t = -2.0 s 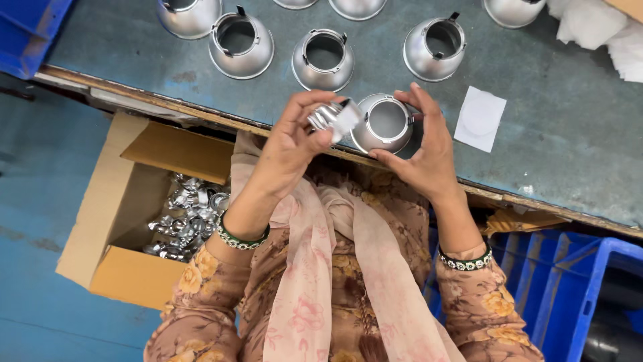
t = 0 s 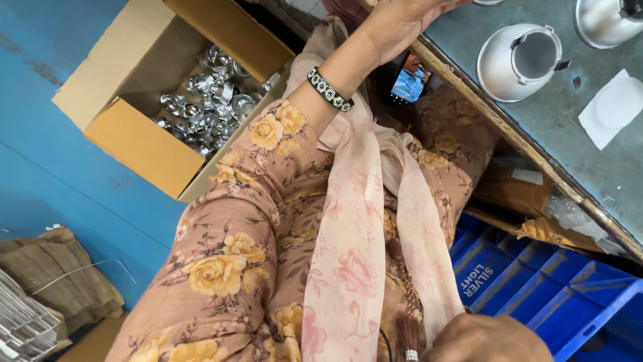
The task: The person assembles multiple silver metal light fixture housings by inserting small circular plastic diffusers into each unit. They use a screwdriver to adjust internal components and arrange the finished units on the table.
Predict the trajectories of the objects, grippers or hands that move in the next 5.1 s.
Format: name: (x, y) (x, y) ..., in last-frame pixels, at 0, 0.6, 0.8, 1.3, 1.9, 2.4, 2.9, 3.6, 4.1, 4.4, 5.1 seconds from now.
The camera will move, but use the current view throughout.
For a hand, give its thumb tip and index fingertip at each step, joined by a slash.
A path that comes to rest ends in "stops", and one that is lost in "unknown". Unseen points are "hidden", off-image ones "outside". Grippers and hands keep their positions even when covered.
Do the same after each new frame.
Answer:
small chrome reflector insert: hidden (502, 47) (507, 59) (510, 58) (505, 61) (518, 53) (491, 72) stops
silver cone housing: (520, 62) (520, 62) (527, 59) (528, 50) (533, 44) (544, 38) (527, 53) (530, 47) (523, 56) (523, 51) (517, 52)
right hand: outside (481, 174)/(501, 156) (458, 122)/(538, 70) (448, 115)/(531, 60) (444, 113)/(530, 62) (436, 122)/(531, 61) (440, 121)/(519, 69) (452, 116)/(510, 73) (445, 125)/(506, 77) stops

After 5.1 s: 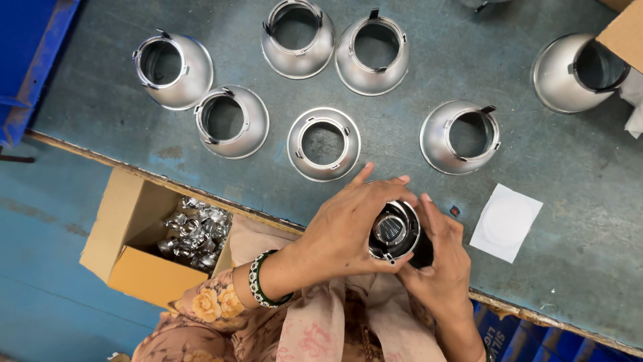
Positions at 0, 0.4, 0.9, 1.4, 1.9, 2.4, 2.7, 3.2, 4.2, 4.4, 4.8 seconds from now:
small chrome reflector insert: (391, 229) (394, 228) (399, 261) (427, 263) (373, 271) (366, 268) (366, 264) (349, 303) (409, 275) (414, 269) (413, 269)
silver cone housing: (392, 234) (395, 234) (401, 267) (436, 269) (373, 276) (365, 272) (365, 269) (345, 308) (405, 279) (410, 275) (409, 273)
green and yellow screwdriver: hidden hidden hidden outside (531, 260) (510, 284) (542, 282) (459, 245) (458, 305) (522, 358) (459, 303)
left hand: (407, 256)/(407, 193) (407, 258)/(409, 201) (405, 254)/(409, 201) (416, 250)/(403, 168) (396, 257)/(375, 179) (404, 258)/(378, 187) (406, 262)/(376, 186) (377, 277)/(376, 197) (412, 273)/(424, 195) stops
right hand: (391, 251)/(427, 198) (394, 254)/(412, 213) (383, 260)/(407, 213) outside (556, 343)/(561, 333) (495, 360)/(499, 329) outside/(526, 333) (477, 340)/(483, 305) outside/(473, 345) outside/(472, 346) (467, 361)/(471, 343)

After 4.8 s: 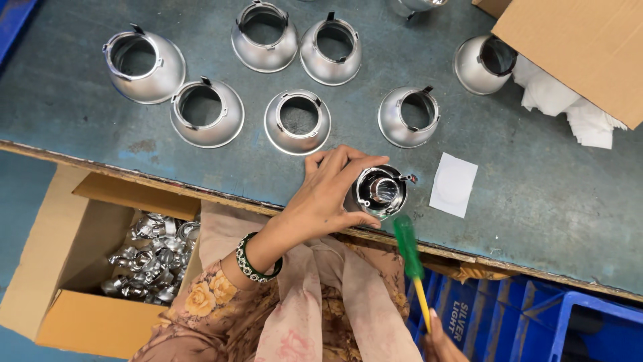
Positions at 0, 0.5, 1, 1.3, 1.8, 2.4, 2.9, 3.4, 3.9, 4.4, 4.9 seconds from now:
small chrome reflector insert: (383, 191) (383, 189) (382, 200) (272, 213) (166, 295) (150, 253) stops
silver cone housing: (380, 195) (377, 195) (378, 203) (263, 236) (166, 298) (150, 253) stops
green and yellow screwdriver: (417, 282) (410, 251) (462, 240) hidden hidden hidden (559, 163) (562, 187) (558, 166) outside outside
left hand: (379, 231)/(384, 160) (378, 225)/(368, 135) (386, 234)/(386, 159) (275, 212)/(276, 179) (182, 289)/(153, 298) (218, 243)/(211, 238) (216, 226)/(210, 234) (294, 195)/(280, 204) (290, 194)/(276, 203) (295, 189)/(282, 198) (296, 186)/(284, 197)
right hand: (427, 333)/(429, 315) (476, 326)/(470, 307) (461, 294)/(460, 268) (407, 250)/(406, 227) (431, 221)/(432, 201) (491, 209)/(491, 194) (518, 233)/(523, 214) (570, 251)/(582, 242) (555, 210)/(562, 201) (622, 257)/(639, 249) (527, 155)/(538, 135)

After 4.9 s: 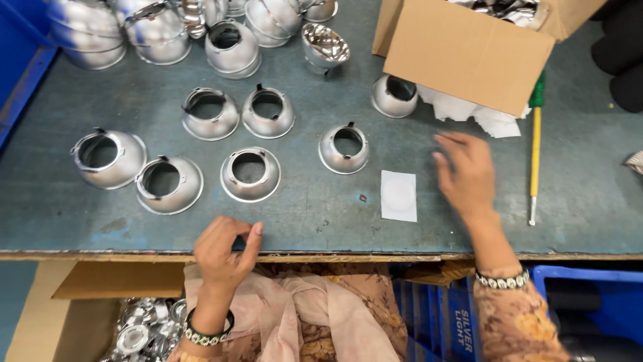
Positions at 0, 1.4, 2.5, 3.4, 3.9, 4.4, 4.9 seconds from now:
silver cone housing: (109, 159) (109, 159) (79, 189) (85, 181) stops
silver cone housing: (169, 184) (169, 184) (153, 202) (145, 202) stops
silver cone housing: (250, 174) (250, 174) (250, 174) (227, 196) (215, 202) (217, 198) (201, 208)
silver cone housing: (344, 149) (344, 149) (344, 149) (344, 149) (336, 150) (338, 201) (333, 209)
silver cone housing: (395, 96) (301, 194) (304, 194) (295, 196) (282, 203) stops
silver cone housing: (210, 114) (210, 114) (210, 114) (210, 114) (210, 114) (210, 114) (181, 122)
left hand: (258, 221)/(249, 233) (205, 198)/(200, 180) (156, 216)/(155, 197) (219, 219)/(228, 209) (211, 205)/(205, 191) (206, 200)/(203, 193) (202, 136)/(198, 118)
right hand: (443, 156)/(444, 140) (306, 222)/(299, 200) (309, 213)/(307, 197) (307, 234)/(298, 211) (346, 177)/(340, 155) (341, 217)/(338, 198) (421, 219)/(423, 215)

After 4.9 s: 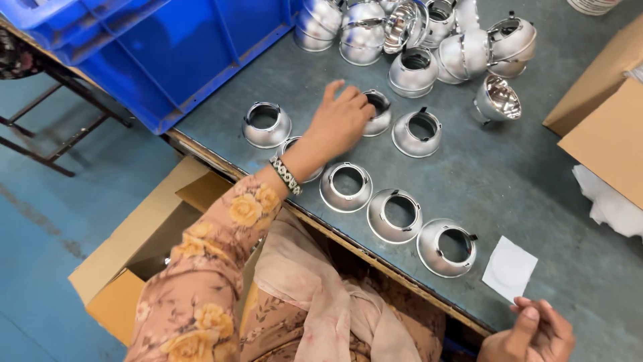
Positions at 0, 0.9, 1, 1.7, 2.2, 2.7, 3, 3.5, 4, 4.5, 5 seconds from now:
silver cone housing: (374, 113) (281, 84) (281, 84) (306, 97) (303, 92) stops
silver cone housing: (417, 133) (417, 133) (417, 133) (417, 133) (387, 116) (345, 111) stops
silver cone housing: (314, 38) (314, 38) (314, 38) (314, 38) (314, 38) (314, 38) (314, 38) (327, 34) (422, 140) (435, 145) (435, 145)
silver cone housing: (316, 28) (316, 28) (316, 28) (316, 28) (316, 28) (316, 28) (316, 28) (343, 7) (448, 125) (466, 142) (448, 175)
silver cone housing: (318, 17) (318, 17) (318, 17) (318, 17) (318, 17) (318, 17) outside (333, 2) (447, 111) (485, 125) (500, 167)
left hand: (365, 128)/(371, 113) (330, 109)/(337, 91) (315, 96)/(317, 76) (317, 102)/(317, 85) (368, 122)/(379, 121) (344, 85)/(348, 61) (321, 44)/outside (318, 26)/outside (383, 148)/(423, 85) (412, 166)/(465, 110) (433, 189)/(494, 149)
right hand: (530, 310)/(534, 308) (490, 290)/(497, 289) (498, 293)/(506, 290) (504, 301)/(516, 298) (506, 302)/(514, 298) (497, 294)/(500, 290) (498, 298)/(502, 294) (500, 300)/(504, 296) (505, 287)/(506, 281) (498, 285)/(500, 279) (496, 284)/(499, 279)

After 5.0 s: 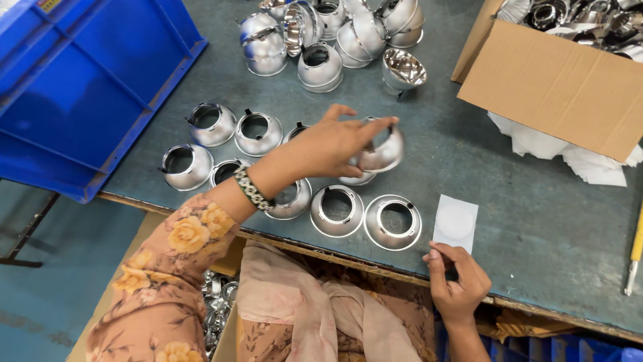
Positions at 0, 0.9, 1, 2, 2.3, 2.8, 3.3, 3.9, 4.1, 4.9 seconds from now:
silver cone housing: (380, 146) (408, 178) stops
silver cone housing: (318, 63) (320, 65) (320, 65) (420, 103) (366, 103) (368, 116) stops
silver cone housing: (403, 70) (403, 70) (403, 70) (403, 70) (403, 70) (412, 77) (319, 93) (327, 98) stops
silver cone housing: (267, 61) (267, 61) (267, 61) (267, 61) (267, 61) (267, 61) (267, 61) (267, 61) (270, 62) (298, 92)
silver cone housing: (264, 48) (264, 48) (264, 48) (264, 48) (264, 48) (264, 48) (264, 48) (264, 48) (274, 48) (255, 91)
silver cone housing: (261, 32) (261, 32) (261, 32) (261, 32) (261, 32) (261, 32) (261, 32) (261, 32) (274, 36) (257, 76)
left hand: (357, 178)/(392, 126) (317, 92)/(316, 59) (315, 92)/(313, 63) (399, 129)/(407, 97) (355, 130)/(366, 98) (396, 75)/(404, 69) (307, 90)/(307, 75) (271, 46)/outside (274, 65)/(264, 7) (258, 90)/(255, 37)

